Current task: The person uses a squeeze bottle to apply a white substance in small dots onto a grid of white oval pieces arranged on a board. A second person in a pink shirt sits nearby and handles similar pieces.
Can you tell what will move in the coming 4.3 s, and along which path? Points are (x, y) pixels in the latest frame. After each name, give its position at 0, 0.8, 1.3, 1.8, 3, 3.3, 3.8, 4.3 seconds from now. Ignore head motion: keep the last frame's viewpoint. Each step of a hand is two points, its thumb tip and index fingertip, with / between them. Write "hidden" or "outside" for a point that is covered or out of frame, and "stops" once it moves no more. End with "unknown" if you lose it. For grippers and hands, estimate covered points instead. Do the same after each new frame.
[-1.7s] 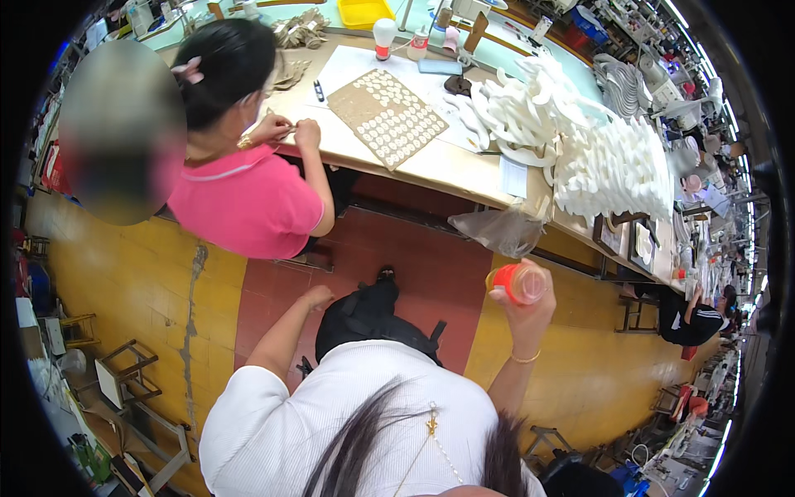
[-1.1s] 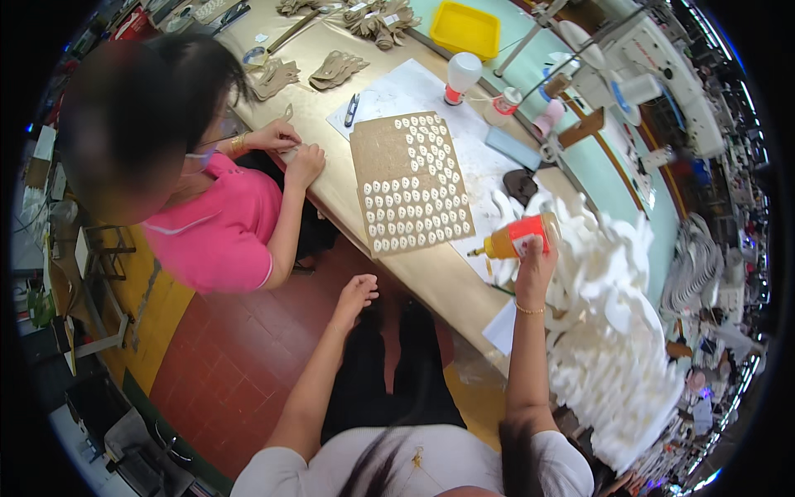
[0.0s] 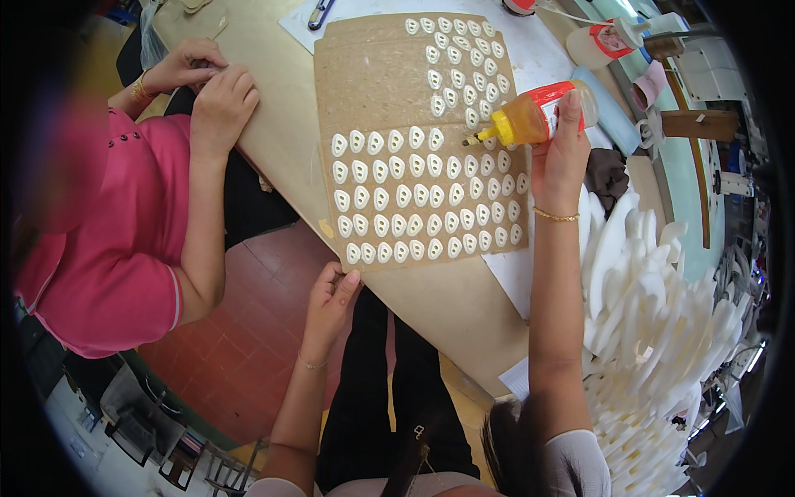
squeeze bottle with red label and yellow nozzle: (540, 113) (512, 98) (504, 97) (498, 128) (480, 82) (478, 89) (481, 79) (487, 107)
right hand: (575, 93)/(551, 90) (507, 84)/(519, 73) (483, 86)/(506, 72) (473, 125)/(506, 100) (451, 78)/(475, 56) (445, 86)/(473, 65) (462, 66)/(484, 50) (466, 101)/(494, 79)

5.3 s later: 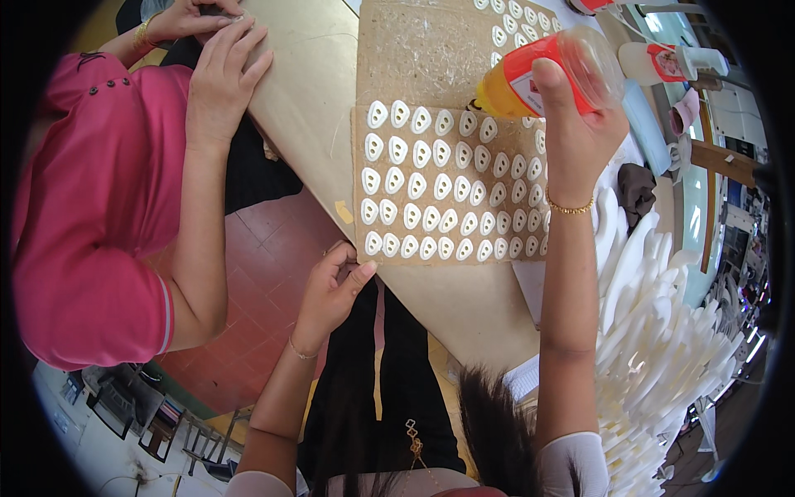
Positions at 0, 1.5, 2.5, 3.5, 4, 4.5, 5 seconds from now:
squeeze bottle with red label and yellow nozzle: (547, 76) (532, 92) (524, 61) (486, 107) (473, 87) (482, 50) (470, 95)
right hand: (540, 61)/(557, 46) (508, 82)/(532, 64) (515, 48)/(538, 25) (440, 120)/(484, 78) (431, 99)/(473, 52) (461, 40)/(483, 14) (420, 108)/(464, 71)

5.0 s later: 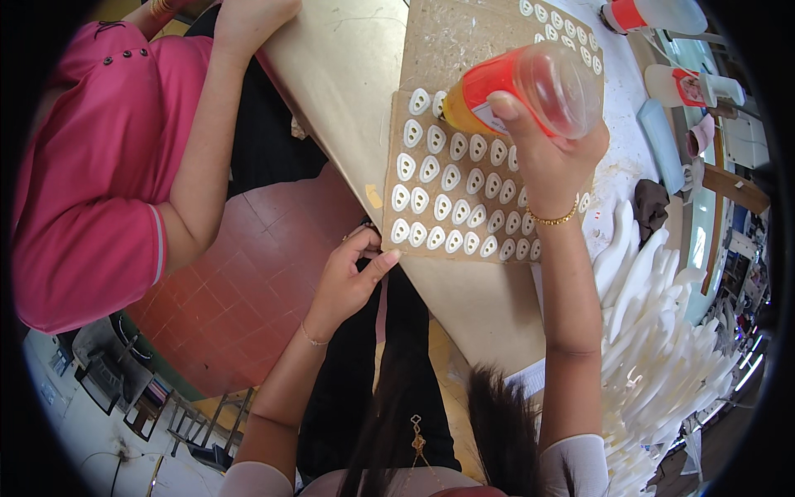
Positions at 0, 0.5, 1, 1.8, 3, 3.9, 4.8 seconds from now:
squeeze bottle with red label and yellow nozzle: (519, 93) (493, 93) (529, 56) (512, 43) (475, 79) (690, 193) (646, 178)
left hand: (395, 253)/(395, 250) (396, 253)/(395, 247) (394, 255)/(396, 246) (396, 255)/(395, 246) (398, 254)/(396, 248) (388, 276)/(366, 260) (486, 322)/(496, 283)
right hand: (472, 99)/(514, 70) (432, 113)/(485, 68) (487, 57)/(532, 23) (489, 35)/(516, 10) (418, 99)/(466, 53) (717, 208)/(706, 174) (637, 162)/(652, 156)

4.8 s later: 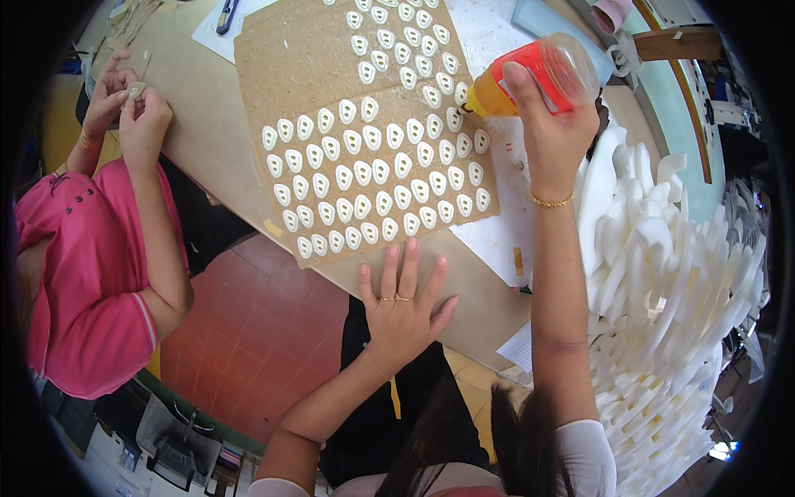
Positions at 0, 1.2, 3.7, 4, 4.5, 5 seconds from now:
squeeze bottle with red label and yellow nozzle: (532, 78) (522, 91) (479, 138) (470, 120) (465, 81) (468, 114)
right hand: (502, 67)/(532, 52) (483, 81)/(522, 59) (426, 141)/(478, 110) (423, 127)/(460, 91) (432, 82)/(463, 54) (424, 114)/(465, 83)

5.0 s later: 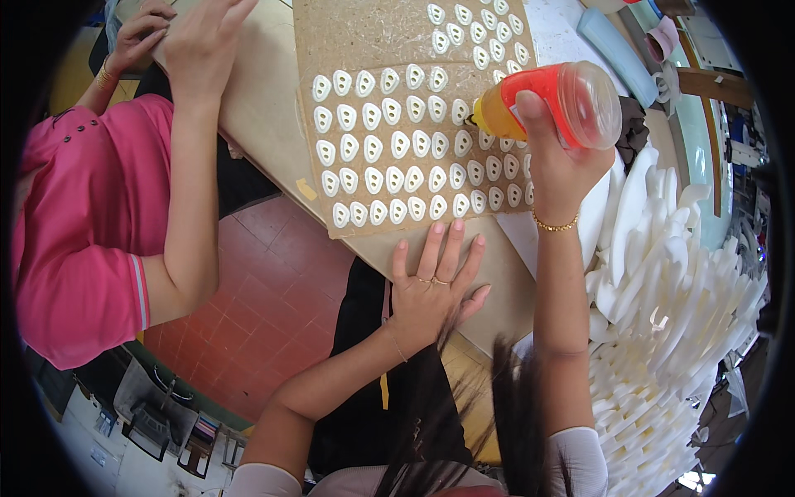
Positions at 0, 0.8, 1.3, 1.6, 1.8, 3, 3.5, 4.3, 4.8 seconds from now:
squeeze bottle with red label and yellow nozzle: (547, 106) (527, 83) (542, 55) (532, 65) (534, 78) (616, 120) (609, 153) (608, 127) (603, 139)
right hand: (507, 95)/(545, 76) (475, 83)/(524, 56) (494, 49)/(535, 29) (477, 67)/(523, 37) (487, 81)/(527, 50) (598, 99)/(622, 90) (593, 134)/(616, 129) (603, 108)/(619, 99) (591, 119)/(610, 110)

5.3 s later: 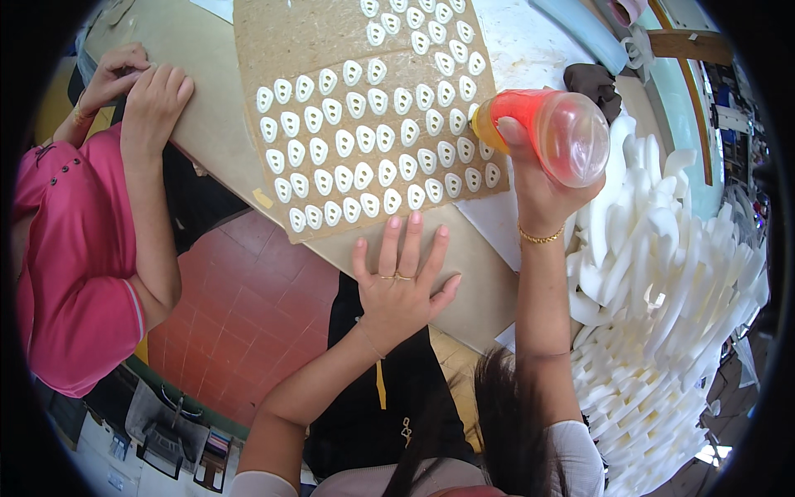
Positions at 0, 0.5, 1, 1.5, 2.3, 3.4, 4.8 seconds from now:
squeeze bottle with red label and yellow nozzle: (540, 130) (549, 91) (547, 108) (520, 141) (529, 86) (579, 129) (521, 127)
right hand: (484, 120)/(538, 105) (522, 74)/(554, 56) (526, 91)/(552, 75) (468, 134)/(521, 104) (486, 74)/(531, 58) (603, 120)/(600, 108) (480, 112)/(523, 97)

